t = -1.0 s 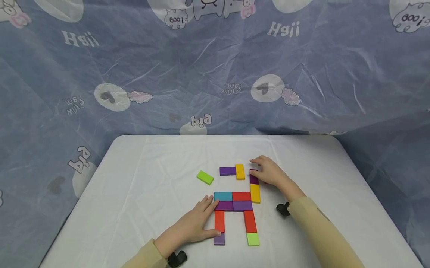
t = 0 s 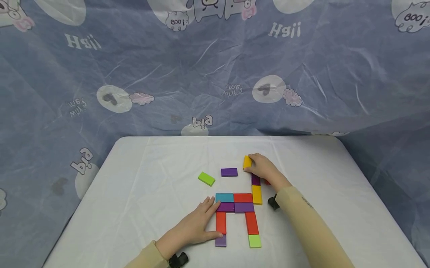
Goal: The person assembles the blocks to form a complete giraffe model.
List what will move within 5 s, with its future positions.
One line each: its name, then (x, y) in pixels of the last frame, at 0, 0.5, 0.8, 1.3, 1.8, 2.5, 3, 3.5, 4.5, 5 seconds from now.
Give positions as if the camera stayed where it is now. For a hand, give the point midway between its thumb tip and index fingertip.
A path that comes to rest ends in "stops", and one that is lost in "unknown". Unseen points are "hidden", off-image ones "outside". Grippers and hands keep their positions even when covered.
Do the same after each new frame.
yellow rectangular block: (248, 162) (257, 160) (256, 161) stops
violet rectangular block: (229, 172) (229, 172) (229, 172) (229, 172) (229, 172) (229, 172) (229, 172) (229, 172) (245, 151) (268, 156)
right hand: (251, 162) (262, 158) stops

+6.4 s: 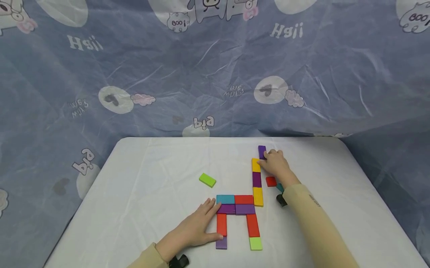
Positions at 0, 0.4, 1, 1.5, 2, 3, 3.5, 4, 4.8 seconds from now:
small red square block: (271, 182) (271, 182) (271, 182) (271, 182) (271, 182) (271, 182) (271, 182) (271, 181) (270, 169)
right hand: (267, 157) (263, 156) (259, 155) (258, 156) unknown

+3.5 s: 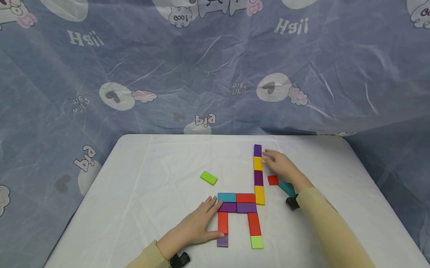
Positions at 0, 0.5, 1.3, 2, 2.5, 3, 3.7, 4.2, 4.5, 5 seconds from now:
small red square block: (273, 180) (273, 180) (272, 167) (271, 155) (270, 151) (267, 143) (259, 142) stops
right hand: (267, 156) (273, 178) (275, 168) (277, 156) (271, 158) (270, 149) (266, 146) stops

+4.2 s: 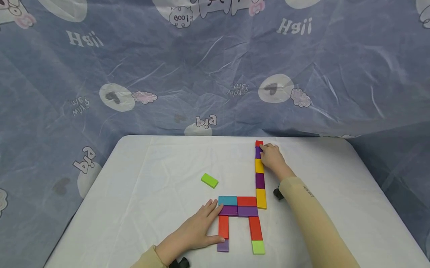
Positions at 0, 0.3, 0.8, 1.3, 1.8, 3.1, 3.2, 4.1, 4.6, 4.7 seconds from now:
teal triangular block: hidden hidden hidden hidden hidden (288, 189) (289, 188) (279, 156) (274, 151) (275, 152)
right hand: (266, 148) (266, 149) (266, 149) (266, 149) (266, 150) (289, 183) (292, 187) (287, 154) (286, 150) (285, 150)

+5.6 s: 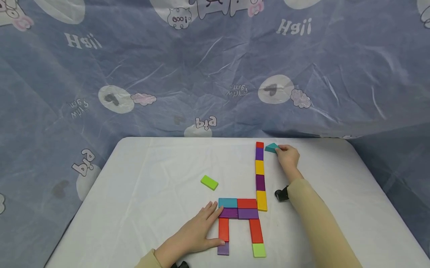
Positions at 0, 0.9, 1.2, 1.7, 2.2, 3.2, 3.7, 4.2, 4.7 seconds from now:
right hand: (283, 148) (275, 152) (275, 152) (275, 151) (277, 155) (260, 221) (257, 224) stops

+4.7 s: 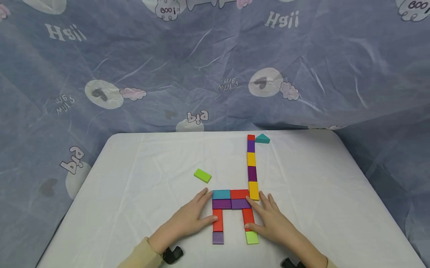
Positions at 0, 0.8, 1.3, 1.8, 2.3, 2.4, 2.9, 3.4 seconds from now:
lime green rectangular block: (202, 176) (204, 178) (199, 189) (201, 198) stops
left hand: (219, 205) (207, 177) (203, 192) (205, 202) stops

